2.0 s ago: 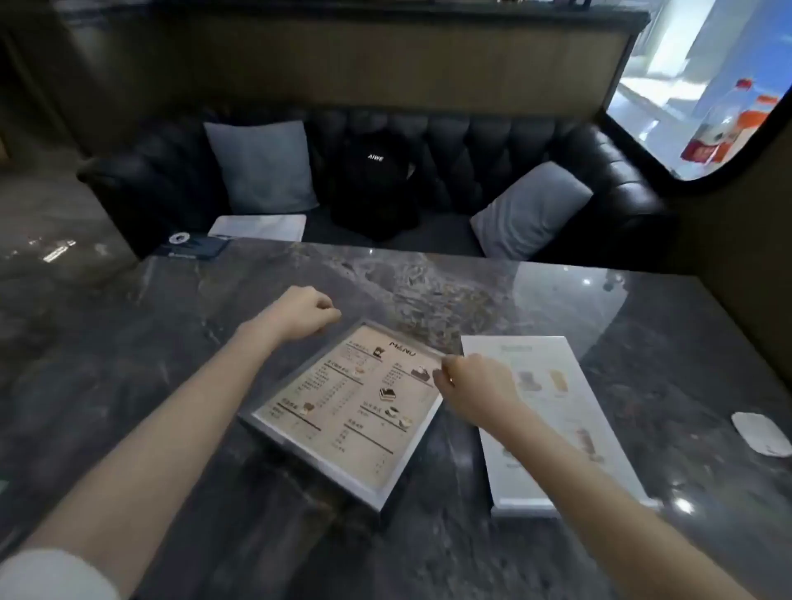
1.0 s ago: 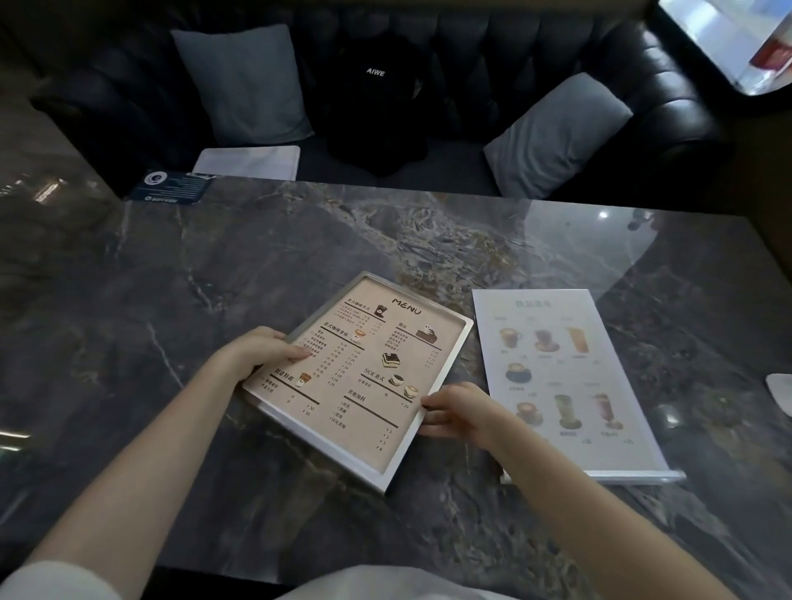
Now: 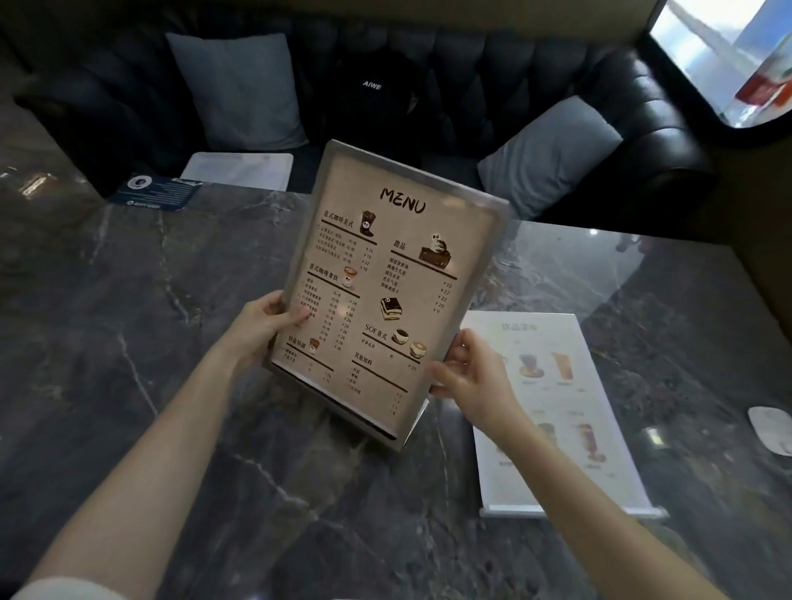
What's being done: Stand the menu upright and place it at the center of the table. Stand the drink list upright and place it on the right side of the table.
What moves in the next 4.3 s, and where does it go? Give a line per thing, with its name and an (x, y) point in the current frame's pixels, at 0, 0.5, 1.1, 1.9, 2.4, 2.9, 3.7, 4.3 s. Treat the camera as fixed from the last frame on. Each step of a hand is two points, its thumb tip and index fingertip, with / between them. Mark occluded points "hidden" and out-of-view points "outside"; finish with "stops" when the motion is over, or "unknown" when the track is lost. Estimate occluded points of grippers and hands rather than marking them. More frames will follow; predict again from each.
brown menu in metal stand: (375, 303) (360, 315) (333, 335) (335, 327) stops
white drink list in acrylic stand: (551, 403) (551, 403) (551, 403) (551, 403) (532, 402) (533, 400) (765, 360) outside
left hand: (310, 314)/(309, 305) (299, 324)/(304, 310) (286, 336)/(282, 310) (394, 393)/(380, 421) (494, 436)/(456, 400) (507, 439)/(484, 424) (764, 371)/(740, 337) outside
right hand: (427, 364)/(435, 352) (408, 386)/(415, 373) (383, 406)/(390, 395) (475, 408)/(471, 401) (594, 458)/(614, 419) (612, 467)/(632, 439) outside outside

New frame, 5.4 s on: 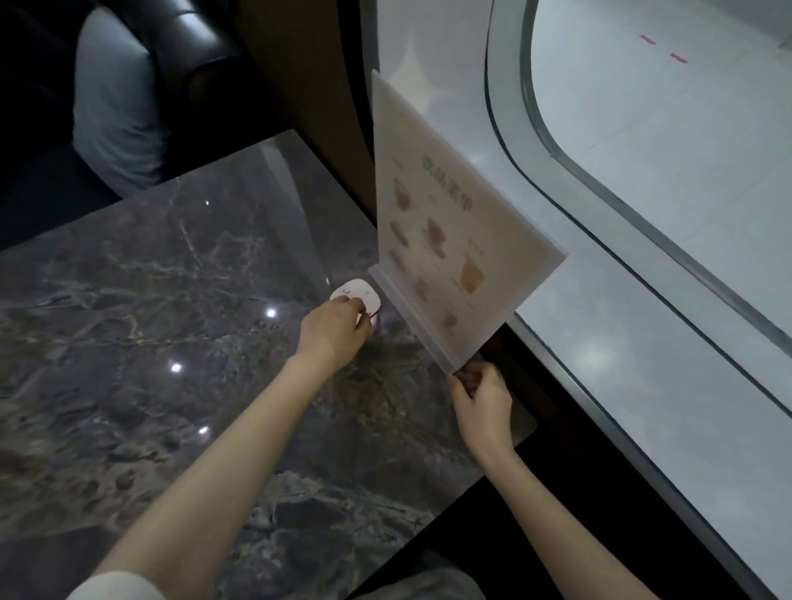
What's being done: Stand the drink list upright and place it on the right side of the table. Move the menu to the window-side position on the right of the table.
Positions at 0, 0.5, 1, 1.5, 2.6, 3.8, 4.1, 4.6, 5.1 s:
brown menu in metal stand: outside outside outside outside outside (97, 217) (214, 153) (286, 139) (303, 152)
left hand: (364, 310)/(358, 309) (208, 439)/(199, 405) outside outside outside (1, 194)/(57, 211) (132, 126)/(167, 145) (224, 111)/(249, 124) (248, 128)/(268, 141)
right hand: (451, 374)/(463, 367) (272, 411)/(281, 369) outside outside outside (171, 303)/(136, 275) (265, 236)/(261, 209) (311, 216)/(316, 194) (319, 221)/(323, 205)

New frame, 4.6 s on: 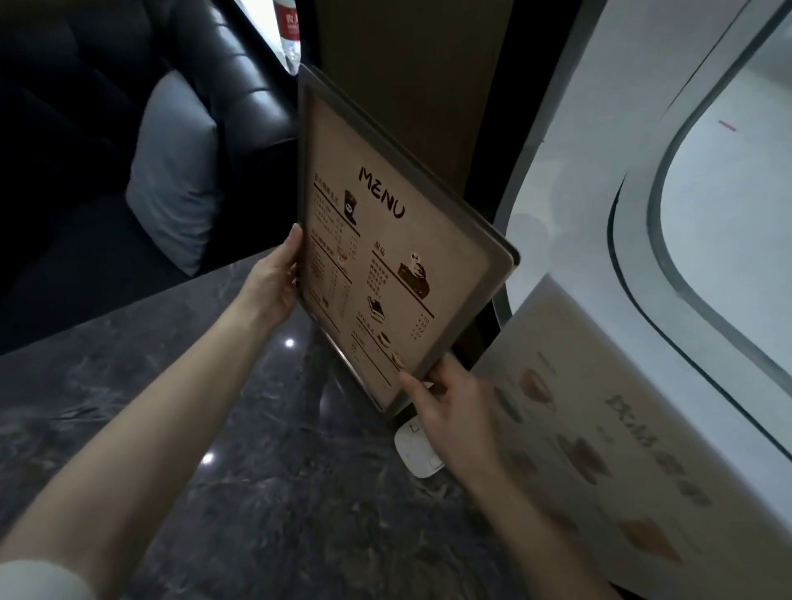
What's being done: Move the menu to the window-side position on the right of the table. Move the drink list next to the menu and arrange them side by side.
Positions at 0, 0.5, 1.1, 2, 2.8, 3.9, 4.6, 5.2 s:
brown menu in metal stand: (374, 272) (386, 278) (396, 280) (388, 310) (399, 305) (417, 274) (428, 267) (434, 267)
left hand: (301, 227)/(328, 241) (323, 238)/(341, 251) (334, 238)/(353, 248) (366, 324)/(374, 360) (377, 353)/(395, 356) (380, 340)/(396, 345) (393, 338)/(387, 343) (399, 337)/(404, 342)
right hand: (400, 374)/(405, 342) (404, 372)/(408, 346) (409, 375)/(413, 351) (431, 370)/(429, 362) (488, 243)/(477, 229) (485, 206)/(483, 227) (497, 196)/(496, 217) (499, 197)/(505, 215)

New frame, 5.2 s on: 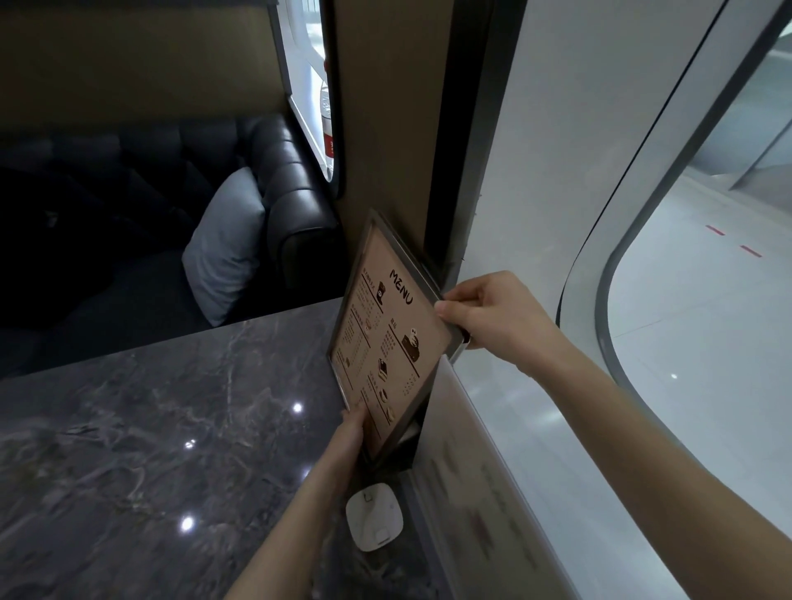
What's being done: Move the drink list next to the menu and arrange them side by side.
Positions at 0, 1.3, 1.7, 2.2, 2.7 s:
brown menu in metal stand: (385, 343) (383, 394) stops
white drink list in acrylic stand: (473, 501) (479, 525) (474, 513) (485, 506) (482, 504)
left hand: (366, 404)/(374, 411) (436, 563)/(412, 511) (410, 556)/(393, 504) (408, 552)/(394, 507) (404, 538)/(398, 521)
right hand: (432, 295)/(433, 309) (485, 416)/(502, 435) (490, 396)/(489, 418) (505, 387)/(497, 411) (492, 377)/(496, 351)

